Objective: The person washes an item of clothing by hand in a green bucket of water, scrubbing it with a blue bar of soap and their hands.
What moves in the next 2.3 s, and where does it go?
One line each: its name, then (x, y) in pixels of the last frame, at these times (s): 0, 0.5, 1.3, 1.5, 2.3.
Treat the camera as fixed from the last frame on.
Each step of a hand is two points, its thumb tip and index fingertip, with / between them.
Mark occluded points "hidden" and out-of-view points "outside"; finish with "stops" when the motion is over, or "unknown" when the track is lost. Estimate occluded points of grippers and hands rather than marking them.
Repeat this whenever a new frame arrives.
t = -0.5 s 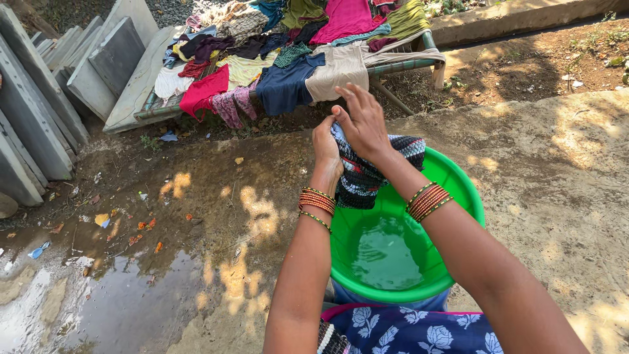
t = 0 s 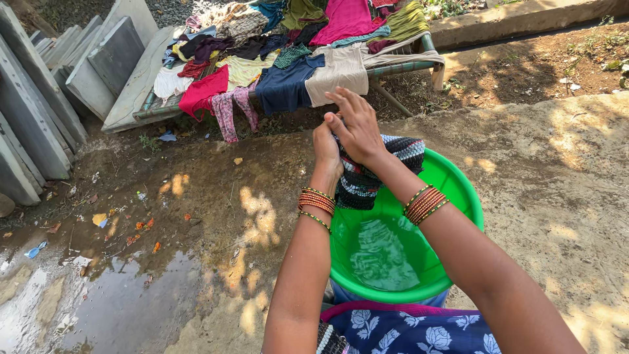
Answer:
left hand: (328, 116)/(344, 112) (324, 126)/(332, 108) (335, 114)/(342, 120) stops
right hand: (326, 118)/(327, 92) (299, 146)/(295, 117) (376, 240)/(380, 242) (352, 276)/(354, 276) (412, 226)/(415, 221)

